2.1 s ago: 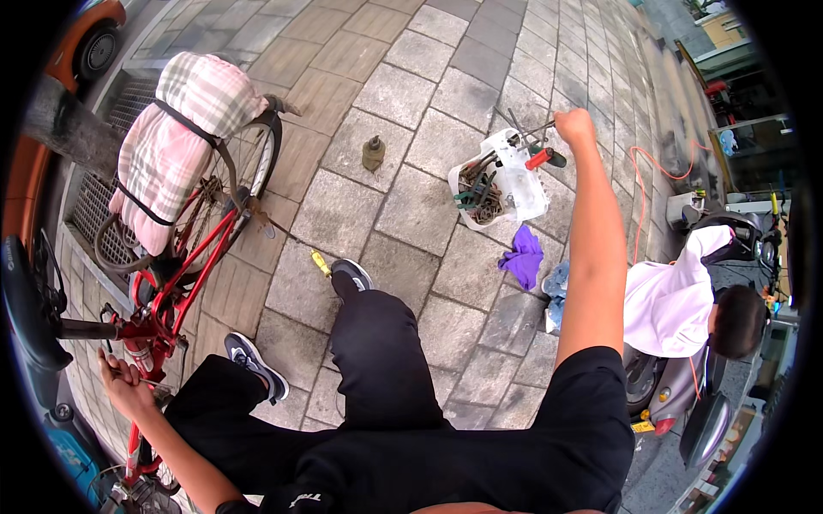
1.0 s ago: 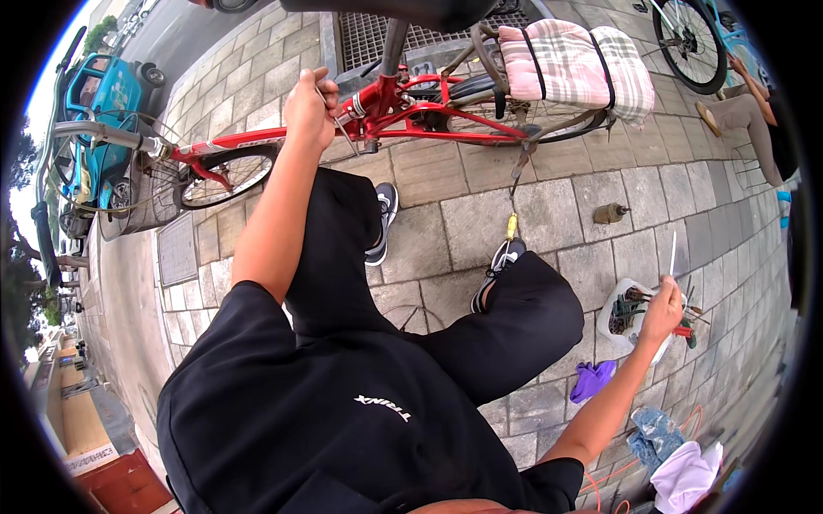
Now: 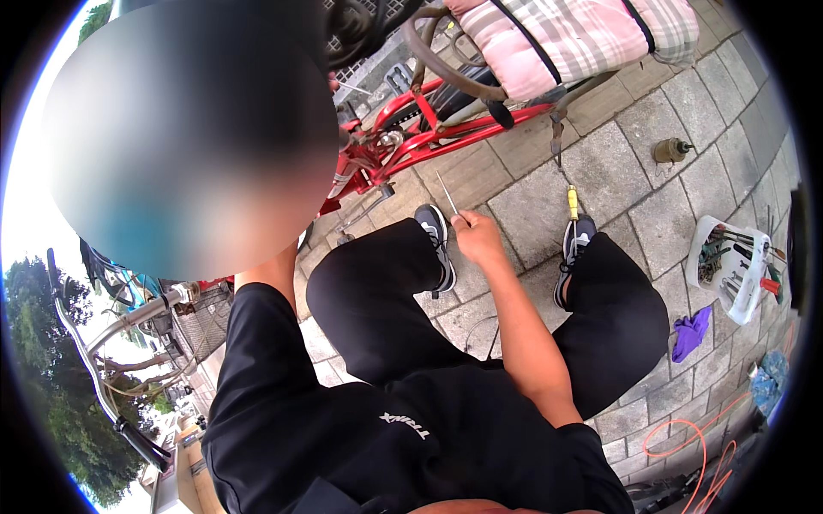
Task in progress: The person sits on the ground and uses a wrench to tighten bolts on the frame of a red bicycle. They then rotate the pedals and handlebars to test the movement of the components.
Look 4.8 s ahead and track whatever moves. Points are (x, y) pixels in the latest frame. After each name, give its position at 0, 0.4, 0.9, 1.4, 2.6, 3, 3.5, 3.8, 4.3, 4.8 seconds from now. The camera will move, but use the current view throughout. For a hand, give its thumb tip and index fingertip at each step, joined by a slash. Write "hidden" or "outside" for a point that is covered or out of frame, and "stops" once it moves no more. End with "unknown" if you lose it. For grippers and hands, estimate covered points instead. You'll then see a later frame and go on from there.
silver L-shaped hex key: (324, 208) (360, 238) (411, 280) (434, 296) (409, 269) (444, 228) (447, 222) (460, 229) (462, 219) hidden
silver L-shaped hex key: (447, 195) (434, 194) (419, 212) (385, 245) (253, 130) (300, 99) (347, 74) (318, 61) (378, 106) (381, 109)
left hand: (307, 59)/(316, 54) (261, 94)/(265, 88) (373, 248)/(391, 227) (383, 247)/(402, 239) (250, 127)/(262, 116) (333, 113)/(335, 108) (317, 86)/(320, 83) (285, 80)/(293, 74) (367, 84)/(370, 88) (372, 92)/(373, 97)
right hand: (459, 216)/(458, 214) (440, 221)/(437, 223) (422, 255)/(422, 257) (444, 291)/(436, 294) (436, 287)/(432, 286) (454, 236)/(451, 241) (457, 234)/(452, 239) (463, 230)/(458, 235) (468, 223)/(460, 229) (465, 218)/(460, 222)

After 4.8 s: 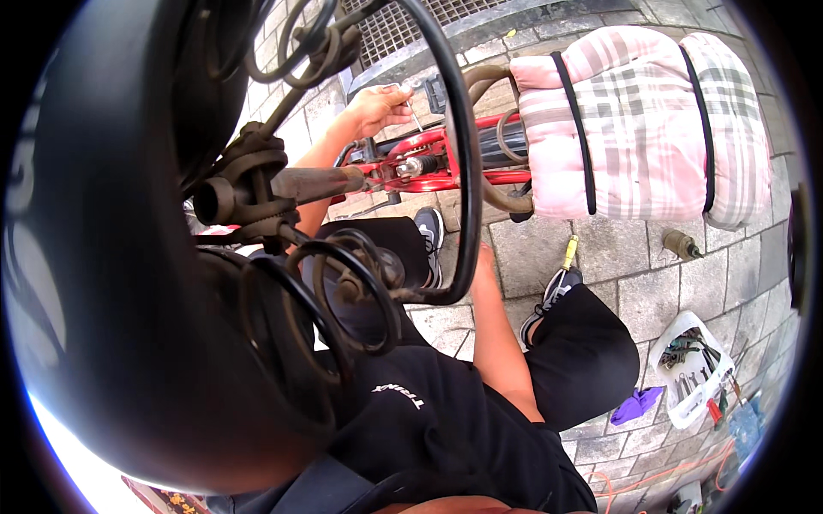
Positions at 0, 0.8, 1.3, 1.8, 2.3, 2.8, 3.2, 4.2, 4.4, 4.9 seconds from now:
silver L-shaped hex key: hidden hidden (455, 232) (441, 220) (410, 205) (404, 198) (428, 193) (477, 179) (471, 206) (451, 207)
silver L-shaped hex key: (413, 112) (419, 112) (418, 107) (412, 101) (410, 93) (407, 94) (409, 97) (410, 92) (412, 97) (422, 100)
left hand: (408, 92)/(409, 97) (426, 104)/(424, 95) (418, 82)/(417, 83) (399, 74)/(417, 82) (397, 75)/(416, 82) (393, 75)/(412, 82) (398, 77)/(412, 85) (401, 75)/(416, 84) (402, 78)/(416, 86) (423, 83)/(427, 88)
right hand: (465, 239)/(458, 240) (461, 241)/(454, 242) (457, 241)/(452, 243) (434, 228)/(431, 227) (407, 204)/(402, 204) (400, 195)/(396, 198) (445, 185)/(441, 189) (487, 174)/(482, 182) (462, 198)/(459, 198) (448, 204)/(451, 197)

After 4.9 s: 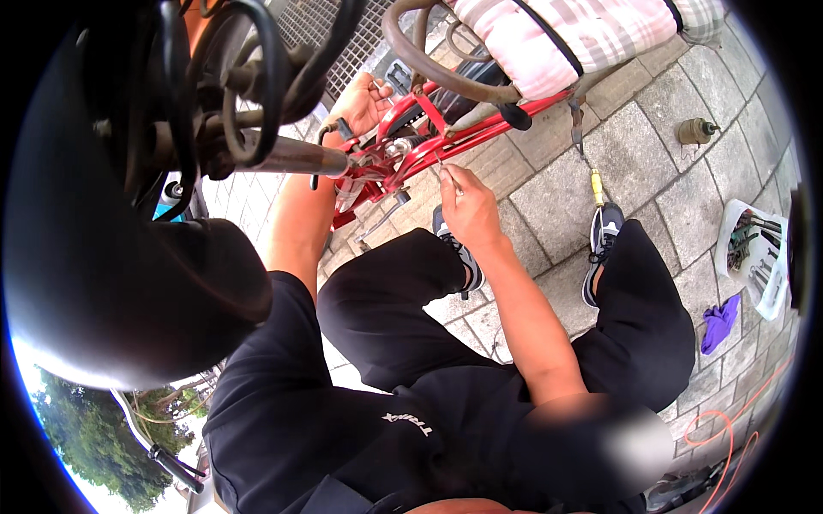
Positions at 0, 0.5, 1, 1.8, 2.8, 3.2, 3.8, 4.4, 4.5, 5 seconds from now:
silver L-shaped hex key: (451, 179) (443, 177) (420, 172) (474, 141) (457, 173) (435, 174) (421, 170) (474, 133) (470, 135) (459, 171)
left hand: (377, 79)/(382, 82) (371, 76)/(380, 84) (371, 77)/(376, 85) (374, 79)/(377, 85) (381, 80)/(385, 85) (377, 79)/(379, 87) (377, 80)/(376, 85) (382, 79)/(382, 83) (381, 81)/(381, 85) (370, 86)/(378, 99)
right hand: (446, 177)/(447, 169) (439, 177)/(440, 172) (410, 199)/(413, 193) (477, 133)/(475, 143) (457, 179)/(457, 172) (437, 195)/(437, 180) (420, 197)/(418, 184) (478, 124)/(474, 137) (476, 127)/(474, 139) (462, 166)/(458, 157)

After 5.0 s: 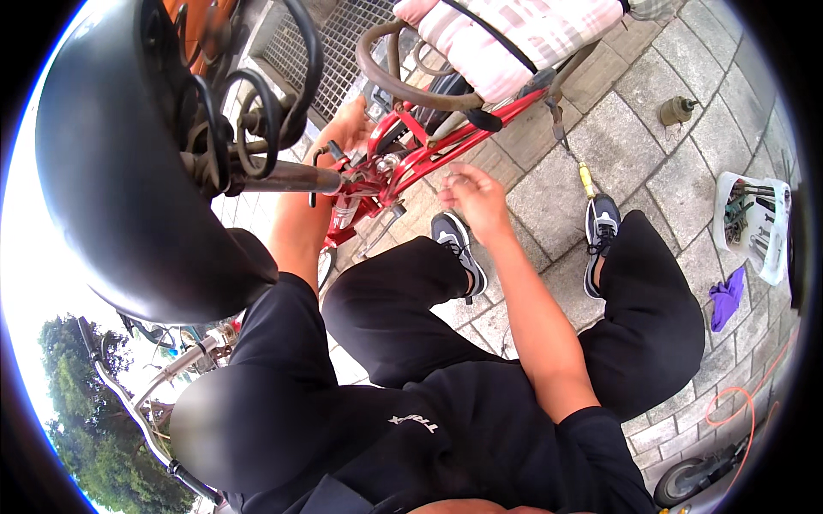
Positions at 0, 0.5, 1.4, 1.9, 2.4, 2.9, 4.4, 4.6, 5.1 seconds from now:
silver L-shaped hex key: (453, 184) (451, 199) (451, 196) (445, 200) (417, 200) (414, 202) (407, 201) (412, 201) (414, 200)
left hand: (364, 106)/(372, 119) (367, 116)/(360, 127) (373, 101)/(378, 98) (367, 115)/(367, 118) (381, 90)/(380, 96) (389, 90)/(392, 96) (395, 102)/(383, 101) stops
right hand: (454, 178)/(451, 170) (452, 202)/(447, 186) (452, 207)/(447, 199) (445, 203)/(445, 208) (414, 198)/(408, 205) (415, 196)/(408, 203) (405, 195)/(401, 202) (412, 194)/(407, 200) (416, 195)/(419, 199)

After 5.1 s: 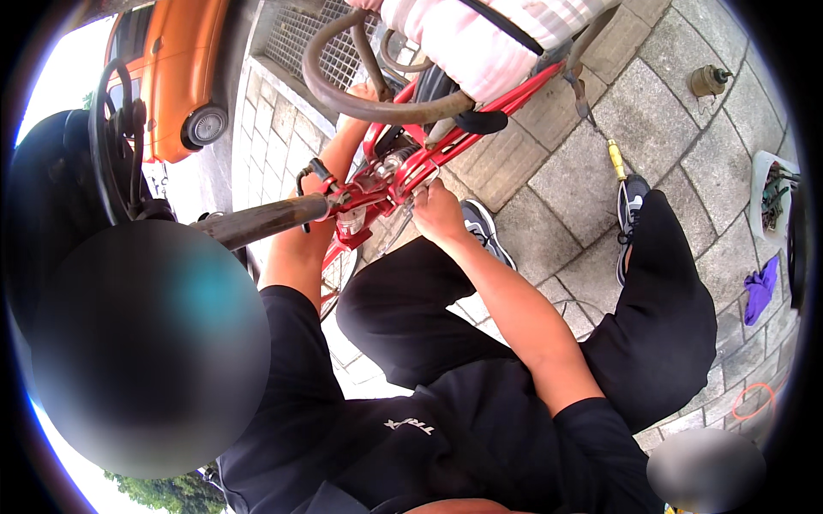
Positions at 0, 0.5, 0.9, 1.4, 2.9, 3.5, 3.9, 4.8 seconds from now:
silver L-shaped hex key: (419, 194) (415, 185) (436, 175) (431, 189) (424, 196) (453, 167) (472, 184) (473, 186)
right hand: (420, 189)/(425, 191) (417, 186)/(404, 195) (440, 164)/(435, 167) (441, 172)/(434, 179) (433, 183)/(419, 194) (465, 151)/(460, 161) (465, 145)/(464, 157) (468, 152)/(473, 160)

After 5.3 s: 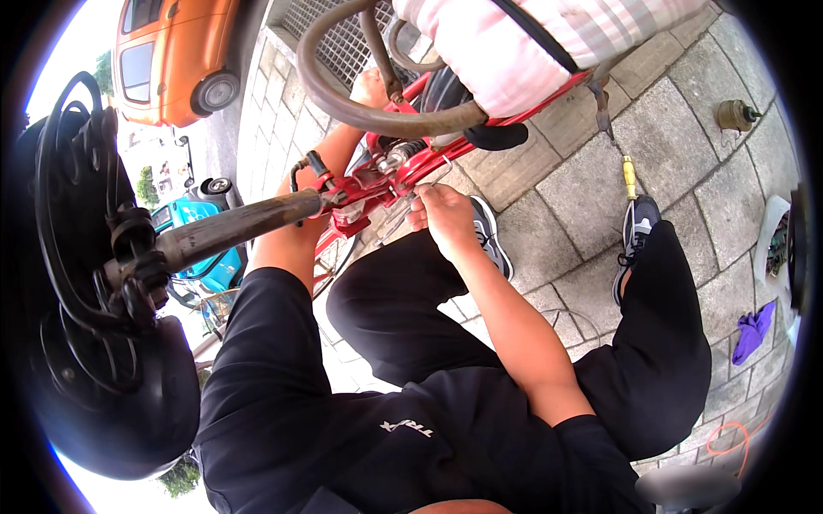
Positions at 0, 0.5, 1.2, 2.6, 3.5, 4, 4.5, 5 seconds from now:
right hand: (423, 187)/(415, 195) (421, 186)/(414, 197) (416, 183)/(406, 196) (439, 169)/(441, 175) (436, 172)/(433, 184) (432, 173)/(435, 183) (442, 167)/(428, 188) (446, 164)/(428, 185)

